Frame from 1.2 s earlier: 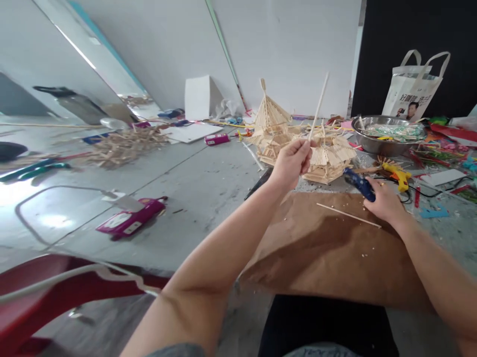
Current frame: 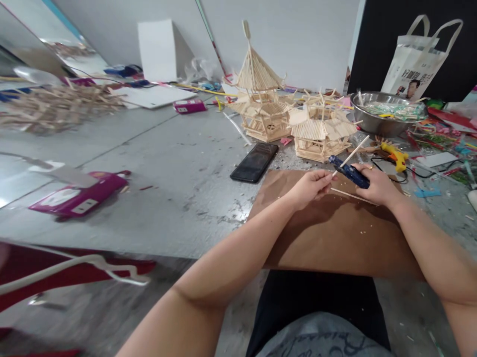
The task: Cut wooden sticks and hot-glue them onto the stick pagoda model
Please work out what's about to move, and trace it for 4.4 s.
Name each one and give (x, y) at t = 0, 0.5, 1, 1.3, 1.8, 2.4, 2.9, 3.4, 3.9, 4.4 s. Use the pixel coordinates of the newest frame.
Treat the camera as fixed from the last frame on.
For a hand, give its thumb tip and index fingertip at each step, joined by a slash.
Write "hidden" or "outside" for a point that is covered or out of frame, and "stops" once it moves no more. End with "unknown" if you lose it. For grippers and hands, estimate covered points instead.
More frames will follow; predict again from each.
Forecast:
thin wooden stick: (344, 163) (343, 163) (344, 163) (343, 166) (342, 164) (343, 162) (345, 162) (345, 161) (333, 150) (340, 147)
blue hand cutter: (353, 175) (355, 174) (357, 172) (358, 174) (357, 173) (361, 168) (360, 169) (359, 171) (355, 175) (357, 191)
left hand: (337, 175)/(337, 181) (336, 176)/(337, 181) (336, 177)/(337, 181) (335, 177)/(337, 181) (336, 178)/(335, 179) (331, 178)/(336, 181) (335, 177)/(336, 181) (333, 175)/(335, 181) (326, 167)/(326, 172) (333, 167)/(333, 172)
right hand: (357, 187)/(348, 168) (358, 187)/(348, 173) (360, 184)/(352, 170) (360, 185)/(352, 170) (360, 183)/(355, 169) (361, 180)/(357, 163) (361, 181)/(356, 166) (361, 183)/(354, 170) (356, 186)/(356, 166) (349, 171)/(345, 165)

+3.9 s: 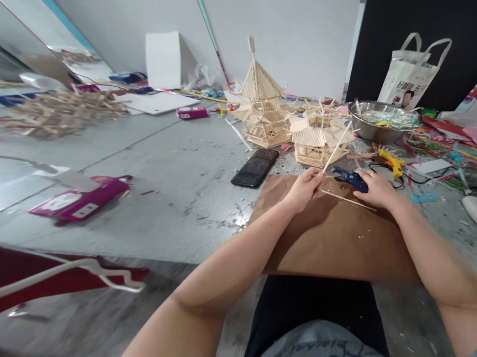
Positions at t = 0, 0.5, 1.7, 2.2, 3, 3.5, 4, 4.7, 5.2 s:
thin wooden stick: (332, 157) (338, 154) (329, 54) (328, 54) (325, 57) (321, 56) stops
blue hand cutter: (353, 180) (355, 195) stops
left hand: (326, 173)/(325, 177) (332, 173)/(332, 177) (331, 134)/(331, 131) (330, 137)/(330, 134) (333, 136)/(330, 135) (332, 136)/(330, 135) (332, 136)/(329, 136) (310, 86)/(314, 94) (319, 51)/(321, 54)
right hand: (354, 192)/(355, 172) (347, 177)/(343, 170) (315, 67)/(317, 77) (315, 77)/(315, 81) (316, 93)/(316, 93) stops

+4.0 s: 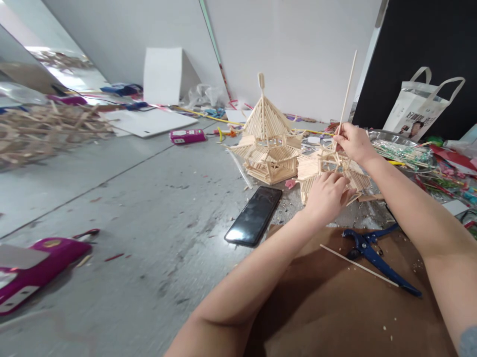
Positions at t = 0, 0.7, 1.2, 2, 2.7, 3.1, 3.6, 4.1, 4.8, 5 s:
thin wooden stick: (346, 101) (346, 102) (344, 100) (346, 101) (378, 133) (352, 245) (350, 247) (355, 259) (357, 263) (365, 266)
blue hand cutter: (374, 253) (374, 253) (374, 253) (374, 253) (374, 253) (374, 245) (430, 228) (422, 240) (429, 245) (442, 256)
left hand: (354, 190)/(349, 186) (333, 139)/(336, 144) (343, 99)/(346, 102) (347, 99)/(349, 102) (379, 142)/(379, 156) (365, 239)/(355, 244) (362, 246)/(353, 245) (369, 252)/(357, 252) (373, 261)/(364, 254) (379, 268)/(367, 259)
right hand: (334, 137)/(334, 137) (335, 138)/(334, 138) (335, 138)/(332, 137) (336, 136)/(333, 136) (372, 208)/(367, 196) (376, 257)/(381, 247) (413, 240)/(415, 233) (408, 251)/(391, 234) (419, 252)/(391, 236) (428, 257)/(399, 237)

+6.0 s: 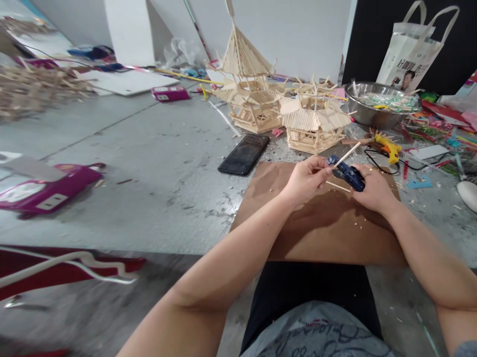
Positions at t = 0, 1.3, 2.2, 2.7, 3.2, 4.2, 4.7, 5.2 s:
left hand: (339, 169)/(326, 172) (344, 175)/(330, 175) (337, 172)/(328, 179) (343, 172)/(328, 185) (341, 173)/(329, 187) (341, 173)/(329, 186) (337, 172)/(330, 180) (341, 175)/(332, 186)
right hand: (352, 189)/(348, 168) (352, 192)/(346, 177) stops

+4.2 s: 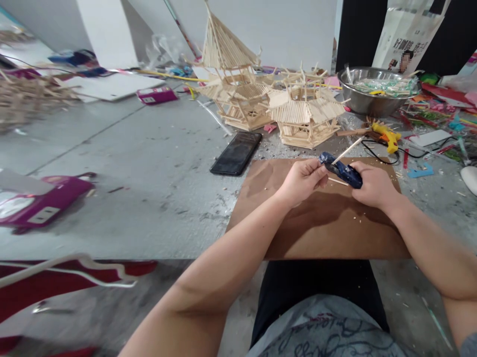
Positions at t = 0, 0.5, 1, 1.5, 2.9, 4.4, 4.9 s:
thin wooden stick: (333, 163) (331, 159) (335, 161) (332, 161) (310, 172) (319, 163) (334, 161)
blue hand cutter: (345, 172) (344, 167) (345, 170) (343, 169) (358, 163) (362, 168) (362, 168)
left hand: (334, 167)/(324, 181) (332, 166)/(326, 174) (336, 168)/(327, 180) (336, 167)/(328, 175) (320, 153)/(319, 156) (323, 160)/(316, 163) (320, 161)/(316, 167)
right hand: (352, 188)/(345, 175) (351, 183)/(348, 173) (353, 186)/(345, 172) (350, 184)/(348, 175) (351, 175)/(366, 160) (337, 181)/(335, 182) (359, 158)/(357, 160)

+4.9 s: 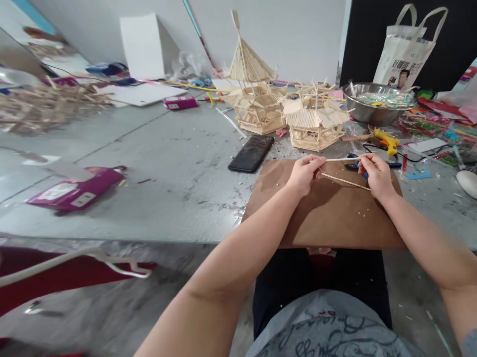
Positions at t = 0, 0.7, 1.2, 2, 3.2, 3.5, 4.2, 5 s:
thin wooden stick: (340, 160) (353, 167) (322, 149) (295, 35) (292, 52) stops
yellow hot glue gun: (388, 141) (388, 141) (388, 140) (390, 111) (340, 53) (339, 55) (333, 57) (330, 58)
left hand: (327, 159)/(323, 165) (340, 183)/(339, 185) (326, 150)/(326, 157) (304, 61)/(298, 69) (297, 67)/(300, 71) (297, 71)/(300, 75) stops
right hand: (361, 158)/(359, 160) (365, 156)/(361, 156) (386, 149)/(386, 150) (388, 127)/(390, 125) (334, 69)/(334, 70) (332, 67)/(331, 71) (326, 63)/(329, 71) (321, 66)/(327, 74)

